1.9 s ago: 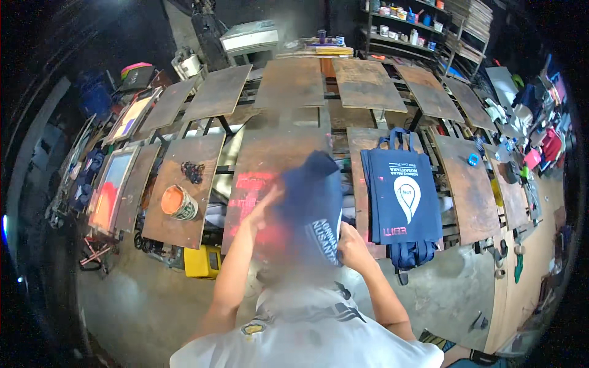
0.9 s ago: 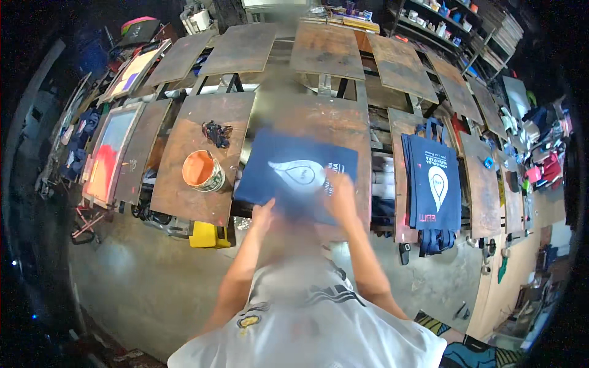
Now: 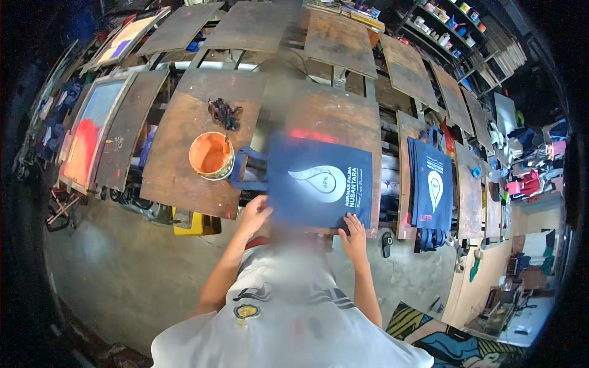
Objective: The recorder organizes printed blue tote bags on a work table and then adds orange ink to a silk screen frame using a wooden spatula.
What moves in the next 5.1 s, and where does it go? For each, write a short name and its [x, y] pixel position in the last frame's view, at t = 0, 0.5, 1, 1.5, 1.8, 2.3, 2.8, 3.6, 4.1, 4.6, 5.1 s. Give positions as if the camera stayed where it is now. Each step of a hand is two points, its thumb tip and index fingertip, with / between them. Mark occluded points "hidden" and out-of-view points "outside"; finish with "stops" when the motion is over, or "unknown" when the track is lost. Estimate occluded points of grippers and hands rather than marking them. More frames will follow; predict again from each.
navy printed tote bag: [318, 184] [326, 184] [318, 186] [315, 186] [317, 186] [325, 187] [324, 187] [324, 190] [330, 191] stops
left hand: [271, 209]/[271, 199] [283, 217]/[283, 199] [272, 207]/[268, 202] [258, 218]/[262, 217] [249, 194]/[254, 200] [254, 207]/[261, 214] [258, 216]/[258, 215] [258, 217]/[257, 216] [270, 212]/[255, 202] [308, 210]/[295, 188] [321, 187]/[316, 169]
right hand: [339, 231]/[345, 220] [337, 229]/[344, 220] [343, 222]/[351, 210] [337, 226]/[347, 211] [337, 219]/[343, 206] [350, 218]/[358, 202] [338, 223]/[345, 204] [337, 226]/[345, 206] [333, 219]/[342, 199] [322, 208]/[333, 187] [331, 183]/[343, 167]

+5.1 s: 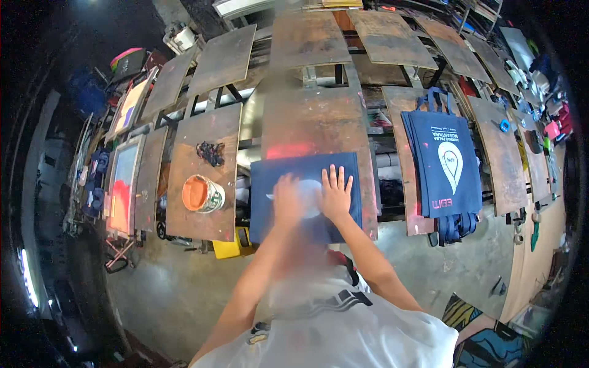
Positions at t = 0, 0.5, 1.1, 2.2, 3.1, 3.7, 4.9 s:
navy printed tote bag: [305, 198] [304, 196] [302, 200] [308, 201] [290, 206] stops
left hand: [305, 196]/[295, 180] [293, 188]/[285, 169] [294, 188]/[283, 169] [269, 219]/[261, 206] [241, 270]/[243, 267] [207, 327]/[207, 326] [151, 329]/[152, 330]
right hand: [316, 189]/[326, 170] [319, 189]/[325, 171] [329, 176]/[338, 160] [310, 217]/[316, 196] [313, 228]/[328, 210] [196, 340]/[192, 330] [135, 337]/[142, 338]

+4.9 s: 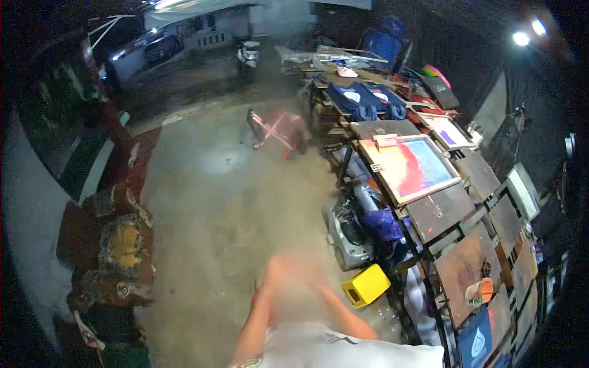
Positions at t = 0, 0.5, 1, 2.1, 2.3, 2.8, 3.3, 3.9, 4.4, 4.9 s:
wooden silk screen frame with red and orange ink: [410, 167] [410, 167] [410, 167] [409, 173] [410, 176] [411, 183] [410, 182] [416, 180] [444, 192] [460, 299]
left hand: [290, 262]/[289, 263] [294, 224]/[294, 225] [319, 180]/[316, 185] [370, 143]/[370, 145] [374, 138]/[374, 139] [369, 148]/[365, 152] [371, 146]/[364, 154] [374, 140]/[367, 149] [392, 143]/[388, 151] [430, 213]/[422, 221]
right hand: [297, 260]/[295, 270] [294, 212]/[289, 225] [326, 189]/[326, 190] [411, 202]/[421, 209] [412, 202]/[421, 211] [409, 206]/[412, 220] [407, 203]/[405, 218] [410, 204]/[409, 216] [421, 222]/[421, 231] [386, 332]/[384, 339]

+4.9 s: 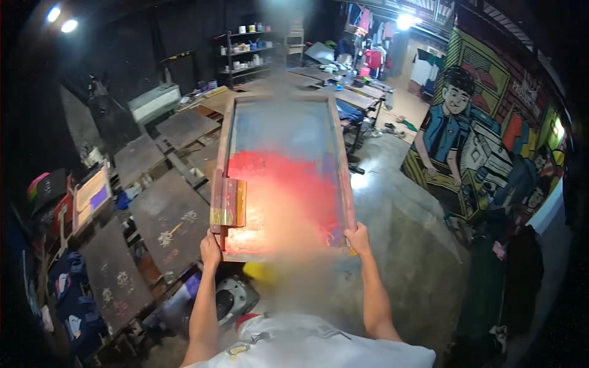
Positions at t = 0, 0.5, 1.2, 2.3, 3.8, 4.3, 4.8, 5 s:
wooden silk screen frame with red and orange ink: [283, 175] [347, 170] [355, 136] [311, 131] [294, 130] [292, 134] [294, 135] [292, 139]
left hand: [209, 232]/[215, 240] [276, 201]/[276, 214] [306, 157]/[305, 168] [296, 171]/[301, 180] [292, 161]/[298, 169] [290, 164]/[292, 173] [292, 162]/[289, 169] [292, 167]/[288, 174]
right hand: [346, 232]/[349, 230] [386, 227]/[388, 228] [390, 176]/[391, 178] [353, 136]/[352, 138] [333, 129]/[334, 131] [331, 131]/[334, 132] stops

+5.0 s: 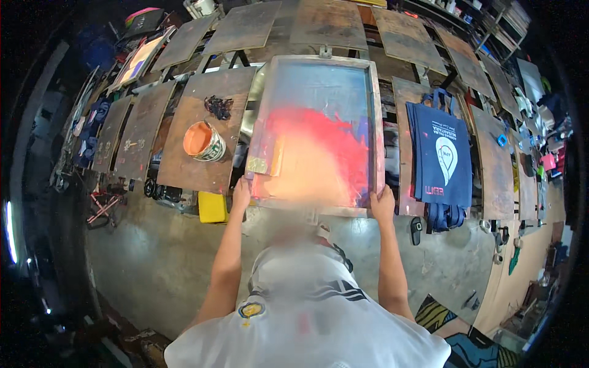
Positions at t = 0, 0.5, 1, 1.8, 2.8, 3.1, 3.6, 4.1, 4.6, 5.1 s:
tub of orange ink: [203, 142] [203, 142] [203, 142] [202, 139] [221, 152] [222, 160] [221, 164] [218, 162] [207, 158] [193, 142]
wooden spatula: hidden hidden hidden [208, 128] hidden hidden [233, 172] [227, 175] [210, 156] [187, 124]
left hand: [243, 177]/[246, 176] [247, 177]/[248, 180] [215, 175]/[216, 176] [201, 158]/[202, 129] [219, 164]/[213, 137] [219, 167]/[211, 146] [223, 174]/[203, 157] [225, 171]/[200, 157] [216, 170]/[190, 155] [210, 156]/[180, 139]
right hand: [374, 192]/[382, 189] [374, 191]/[383, 187] [323, 135]/[330, 127] [212, 129]/[212, 125] [250, 158]/[253, 159] [251, 168]/[256, 168] [235, 182]/[224, 174] [230, 177]/[231, 178] [233, 163]/[238, 164] [214, 128]/[217, 124]

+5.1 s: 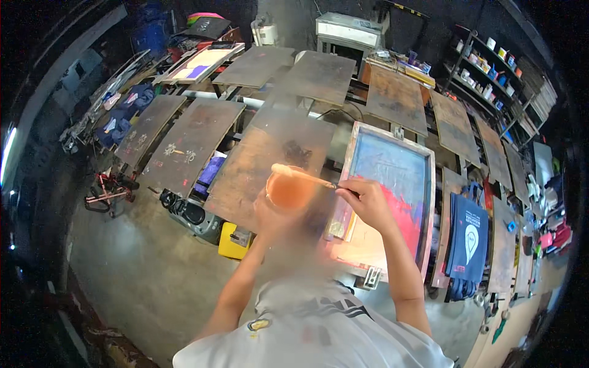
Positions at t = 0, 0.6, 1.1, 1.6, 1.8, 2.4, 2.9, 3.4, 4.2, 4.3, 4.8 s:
tub of orange ink: [288, 190] [289, 181] [299, 182] [306, 183] [312, 190] [312, 194] [293, 195] [284, 207] [278, 196] [279, 194] [278, 187]
wooden spatula: [305, 176] [308, 164] [328, 165] [329, 183] [338, 179] [351, 174] [326, 183] [308, 216] [299, 207] [299, 205] [298, 192]
left hand: [303, 211]/[272, 182] [304, 203]/[279, 171] [310, 204]/[288, 174] [314, 210]/[289, 175] [315, 216]/[292, 182] [317, 220]/[299, 185] [297, 214]/[277, 188] [278, 220]/[268, 189] [268, 205]/[264, 180] [269, 205]/[266, 179] [274, 206]/[265, 174]
right hand: [339, 193]/[339, 188] [344, 180]/[347, 170] [367, 179]/[370, 172] [373, 184]/[375, 184] [378, 186]/[381, 187] [380, 202]/[383, 197] [356, 207]/[350, 226] [316, 220]/[322, 228] [301, 208]/[311, 213] [307, 206]/[313, 210] [314, 195]/[313, 195]

